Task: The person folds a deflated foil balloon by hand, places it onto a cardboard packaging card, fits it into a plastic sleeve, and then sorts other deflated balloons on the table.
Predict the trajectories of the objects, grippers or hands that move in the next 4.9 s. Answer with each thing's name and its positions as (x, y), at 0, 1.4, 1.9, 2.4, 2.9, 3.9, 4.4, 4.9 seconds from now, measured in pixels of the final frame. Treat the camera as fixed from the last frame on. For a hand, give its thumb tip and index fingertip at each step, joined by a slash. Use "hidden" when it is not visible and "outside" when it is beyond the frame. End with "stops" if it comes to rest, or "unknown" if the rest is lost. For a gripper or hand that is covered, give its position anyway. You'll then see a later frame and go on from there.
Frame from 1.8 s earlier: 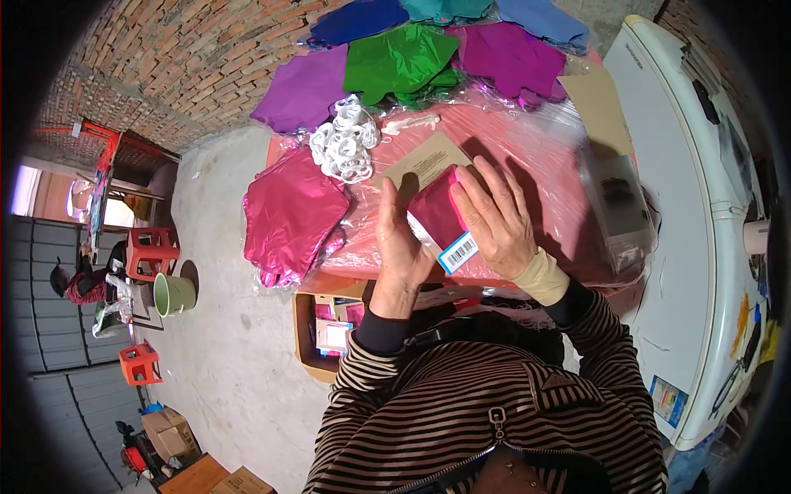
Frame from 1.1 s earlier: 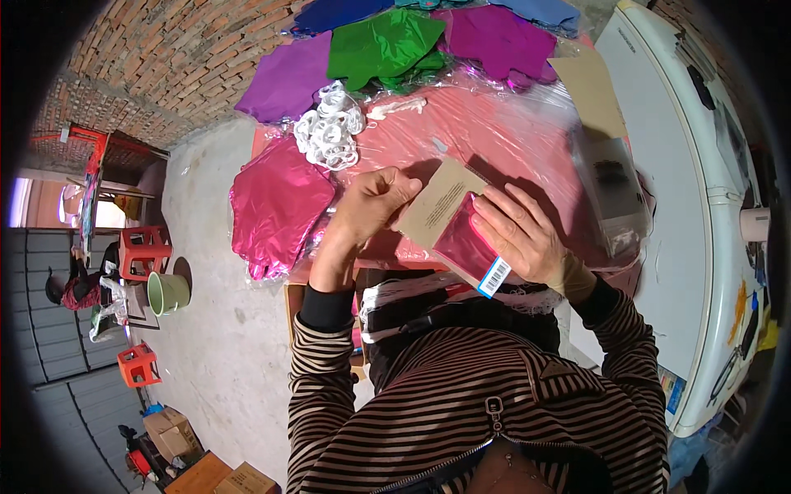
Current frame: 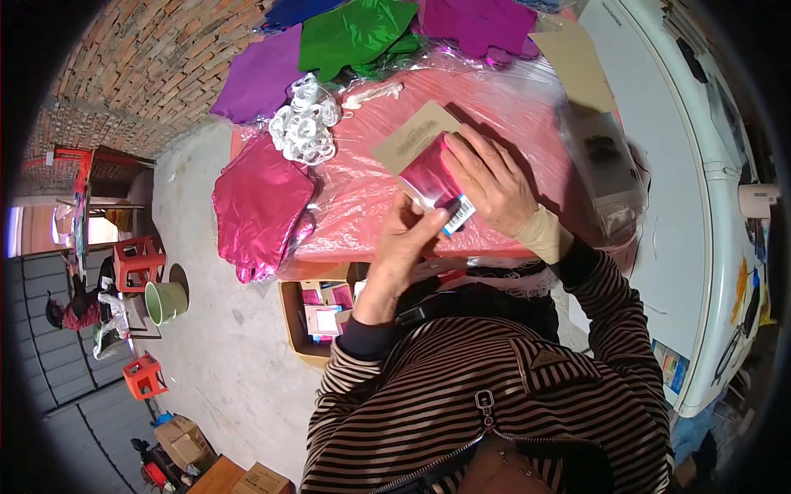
pink balloon packet with cardboard card in clear sleeve: (428, 165) (414, 141) (428, 138) (435, 139) (439, 146) (456, 149) stops
left hand: (431, 198)/(431, 191) (407, 183)/(404, 171) (425, 176)/(415, 168) (434, 181)/(425, 178) (427, 183)/(423, 168) (448, 190)/(442, 183) (436, 185)/(430, 183) (431, 187)/(428, 175)
right hand: (465, 181)/(449, 152) (452, 190)/(446, 191) (443, 187)/(442, 178) (461, 174)/(457, 171) (462, 202)/(449, 195) (485, 177)/(476, 175) (485, 181)/(491, 166) (473, 205)/(453, 193)

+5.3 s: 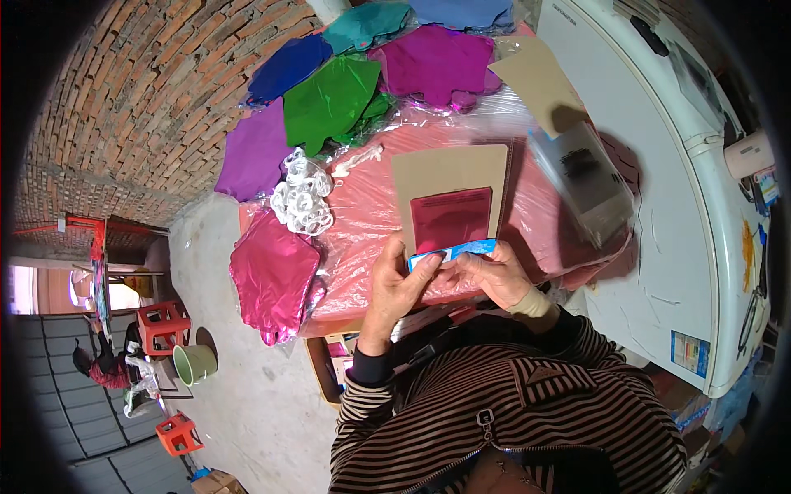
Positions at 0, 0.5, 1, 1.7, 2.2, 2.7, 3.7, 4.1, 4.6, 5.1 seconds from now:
pink balloon packet with cardboard card in clear sleeve: (451, 206) (433, 195) (457, 244) (440, 246) (434, 242) (429, 241) (451, 263) (462, 236) (437, 234) (435, 219)
left hand: (428, 251)/(427, 238) (436, 259)/(433, 248) (410, 216)/(406, 222) (409, 215)/(387, 205) (482, 256)/(478, 210) (483, 257)/(475, 210) (491, 300)/(495, 256) (453, 294)/(410, 267) (448, 289)/(434, 264) (429, 269)/(434, 261)
right hand: (462, 256)/(443, 255) (471, 231)/(461, 239) (498, 246)/(500, 259) (467, 237)/(474, 242) (486, 236)/(497, 241) (491, 245)/(496, 250) (507, 279)/(507, 264) (505, 275)/(499, 271) (475, 272)/(475, 272) (466, 266)/(472, 262)

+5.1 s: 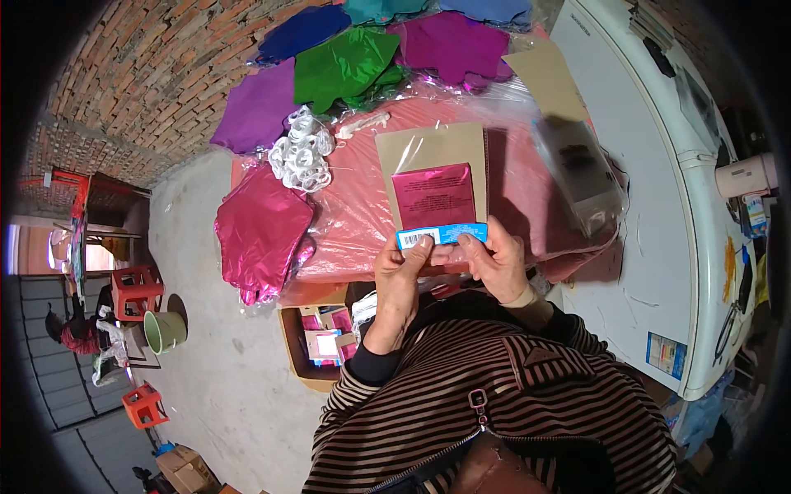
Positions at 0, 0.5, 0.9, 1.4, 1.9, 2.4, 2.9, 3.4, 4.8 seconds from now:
pink balloon packet with cardboard card in clear sleeve: (434, 188) (435, 210) (433, 214) (446, 225) (445, 207) (399, 185) (389, 183) (422, 193) (423, 198)
left hand: (423, 236)/(428, 229) (404, 247)/(407, 245) (403, 247)/(403, 246) (415, 252)/(413, 251) (408, 239)/(408, 241) (377, 225)/(384, 231) (377, 218)/(385, 219) (401, 226)/(403, 228) (431, 248)/(448, 223)
right hand: (460, 236)/(465, 234) (489, 182)/(481, 173) (484, 189)/(493, 186) (461, 183)/(476, 180) (449, 152)/(461, 159) (469, 277)/(455, 271) (529, 309)/(526, 292) (445, 283)/(434, 270) (440, 277)/(433, 260)

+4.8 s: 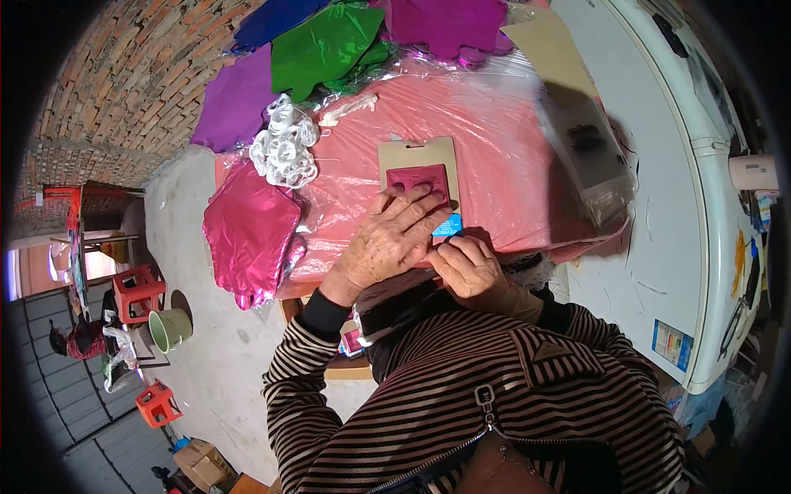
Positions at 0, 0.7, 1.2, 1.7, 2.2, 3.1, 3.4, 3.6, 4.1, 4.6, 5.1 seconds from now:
pink balloon packet with cardboard card in clear sleeve: (419, 185) (424, 197) (425, 197) (418, 200) (393, 199) (395, 191) (394, 195) (393, 195) (392, 196) (400, 196) (399, 198)
left hand: (429, 240)/(447, 213) (441, 252)/(454, 228) (442, 255)/(456, 230) (441, 247)/(455, 229) (447, 235)/(454, 210) (438, 219)/(436, 206) (438, 212)/(434, 207) (435, 210)/(432, 204) (436, 211)/(431, 207) (446, 216)/(432, 174) (450, 220)/(443, 177)
right hand: (440, 269)/(432, 252) (429, 145)/(431, 137) (428, 153)/(436, 146) (398, 158)/(398, 155) (367, 185)/(353, 185) (503, 154)/(508, 151) (516, 245)/(523, 242) (516, 243)/(525, 241) (507, 243)/(512, 240) (481, 229)/(487, 228) (461, 216)/(465, 203)

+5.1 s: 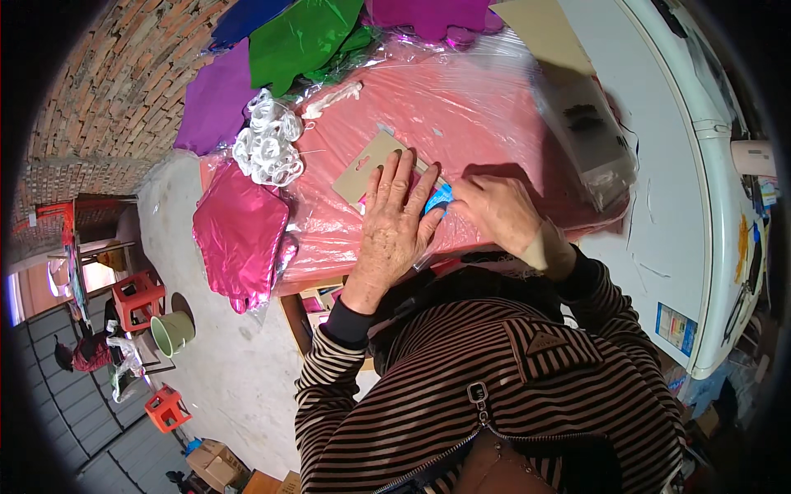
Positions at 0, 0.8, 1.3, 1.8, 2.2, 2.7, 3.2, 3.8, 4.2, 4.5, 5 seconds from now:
pink balloon packet with cardboard card in clear sleeve: (391, 188) (397, 187) (398, 187) (398, 188) (399, 187) (396, 192) (398, 221) (391, 222) (335, 306) (326, 348) (311, 330)
right hand: (456, 204)/(460, 190) (484, 228)/(482, 219) (485, 233)/(482, 226) (476, 222)/(474, 216) (445, 302)/(446, 303) (524, 264)/(523, 256) (458, 262)/(465, 231) (444, 251)/(445, 243) (409, 315)/(408, 315) (379, 236)/(369, 231) (275, 228)/(262, 222)

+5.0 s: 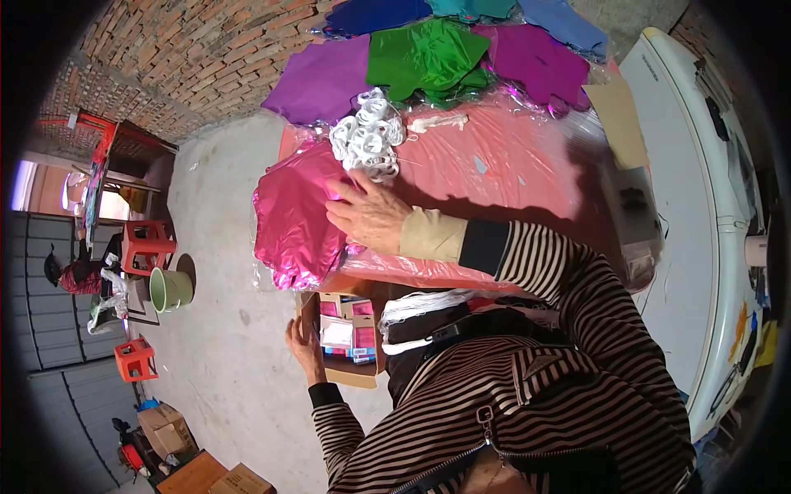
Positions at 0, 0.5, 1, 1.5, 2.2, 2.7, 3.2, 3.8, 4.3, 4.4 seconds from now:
left hand: (309, 326)/(299, 318) (271, 296)/(257, 284) (275, 292)/(264, 281) (284, 285)/(274, 271) (297, 263)/(287, 244) outside (479, 492)/outside (395, 294)/(399, 273) (302, 166)/(299, 158) (301, 169)/(298, 162)
right hand: (344, 220)/(334, 209) (354, 238)/(340, 219) (447, 124)/(441, 118) (386, 177)/(382, 161) (354, 250)/(333, 243) (353, 240)/(347, 231) (353, 242)/(346, 234) (356, 242)/(352, 234) (363, 253)/(349, 240) (370, 258)/(357, 246)

